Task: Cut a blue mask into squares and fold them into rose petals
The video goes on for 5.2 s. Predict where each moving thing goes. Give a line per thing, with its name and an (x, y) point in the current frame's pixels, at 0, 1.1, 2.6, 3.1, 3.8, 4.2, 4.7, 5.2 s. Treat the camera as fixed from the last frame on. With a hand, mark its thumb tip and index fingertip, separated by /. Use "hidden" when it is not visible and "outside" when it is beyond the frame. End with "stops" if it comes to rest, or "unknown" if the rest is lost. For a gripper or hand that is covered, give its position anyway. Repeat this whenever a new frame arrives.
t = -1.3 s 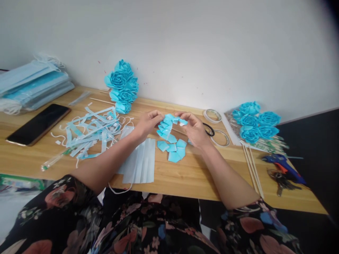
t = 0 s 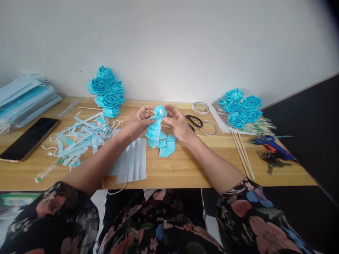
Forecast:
row of folded blue mask petals: (154, 131) (155, 123) (130, 111) stops
blue and white mask square: (160, 112) (161, 110) (167, 112) (164, 113) (159, 117) (155, 114) (157, 116) (157, 116)
left hand: (158, 121)/(155, 110) (156, 111)/(157, 108) (143, 100)/(147, 98) (149, 103)/(150, 108) (156, 121)/(152, 124) (152, 117)/(149, 121) (150, 112)/(150, 119) (154, 119)/(154, 118)
right hand: (162, 118)/(163, 109) (162, 118)/(158, 105) (165, 115)/(166, 113) (161, 117)/(162, 107) (157, 123)/(155, 111) (162, 119)/(157, 107) (162, 117)/(160, 108) (161, 118)/(159, 110)

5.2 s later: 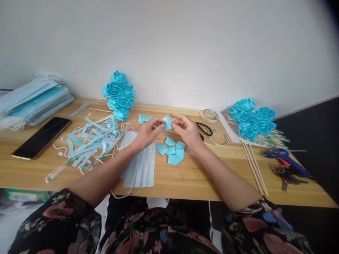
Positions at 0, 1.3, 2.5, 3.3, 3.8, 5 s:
blue and white mask square: (168, 122) (167, 124) (166, 124) (167, 126) (166, 129) (172, 127)
left hand: (165, 126)/(165, 124) (168, 127)/(164, 130) (166, 127)/(163, 129) (167, 129)/(164, 131) (167, 132)/(166, 134) (172, 134)/(169, 136)
right hand: (172, 125)/(170, 116) (169, 127)/(167, 119) (174, 124)/(169, 118) (173, 125)/(169, 127) (169, 127)/(169, 132) (173, 122)/(172, 129)

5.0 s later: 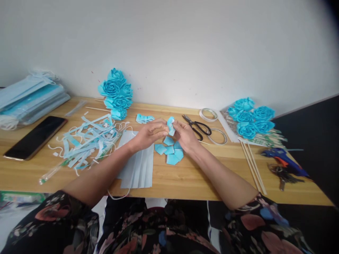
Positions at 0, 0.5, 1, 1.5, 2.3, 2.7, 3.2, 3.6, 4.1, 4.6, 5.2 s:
blue and white mask square: (171, 126) (172, 122) (171, 124) (164, 127) (164, 129) (167, 133) stops
left hand: (170, 133)/(168, 135) (167, 129)/(170, 131) (160, 120)/(165, 119) (165, 124)/(159, 132) (166, 125)/(162, 128) (169, 130)/(164, 134) (167, 127)/(161, 131) (164, 123)/(163, 123) (163, 125)/(162, 129) (158, 118)/(158, 124) (164, 126)/(161, 127)
right hand: (172, 121)/(171, 128) (176, 118)/(175, 126) (177, 117)/(175, 125) (169, 124)/(166, 118) (168, 126)/(166, 117) (171, 124)/(168, 116) (177, 117)/(173, 113) (168, 128)/(164, 118) (168, 129)/(163, 120) (170, 127)/(166, 119) (169, 127)/(165, 121)

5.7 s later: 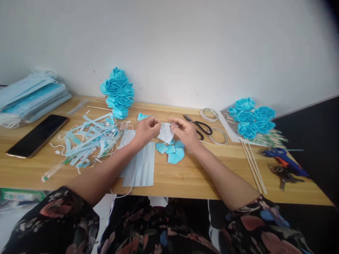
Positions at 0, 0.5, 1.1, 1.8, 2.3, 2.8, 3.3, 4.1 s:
left hand: (161, 124)/(159, 127) (163, 124)/(160, 126) (166, 122)/(163, 130) (170, 127)/(163, 135) (171, 131)/(168, 123) (168, 126)/(164, 129) (168, 129)/(165, 121) (170, 128)/(167, 127)

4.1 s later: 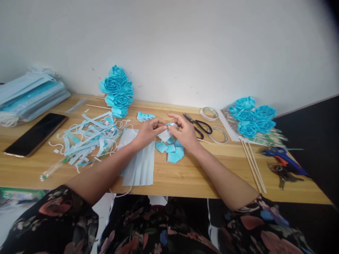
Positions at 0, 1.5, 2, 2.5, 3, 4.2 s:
right hand: (169, 127)/(167, 115) (170, 125)/(167, 124) (171, 122)/(168, 118) (170, 125)/(167, 120) (169, 123)/(166, 126) (169, 125)/(165, 127)

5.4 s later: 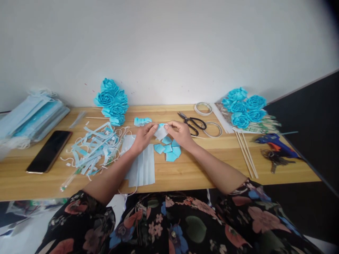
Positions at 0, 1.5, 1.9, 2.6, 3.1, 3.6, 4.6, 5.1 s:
blue and white mask square: (161, 132) (158, 123) (159, 121) (160, 127) (161, 126) (156, 123) stops
left hand: (159, 125)/(159, 130) (155, 125)/(156, 125) (157, 127)/(155, 125) (156, 126)/(153, 124) (156, 126)/(154, 119) (155, 124)/(156, 128) (159, 126)/(162, 127) (160, 127)/(160, 129)
right hand: (165, 126)/(164, 129) (165, 130)/(154, 128) (162, 129)/(159, 129) (161, 135)/(156, 127) (164, 128)/(164, 112) (164, 130)/(160, 118) (164, 128)/(163, 127) (163, 127)/(163, 121)

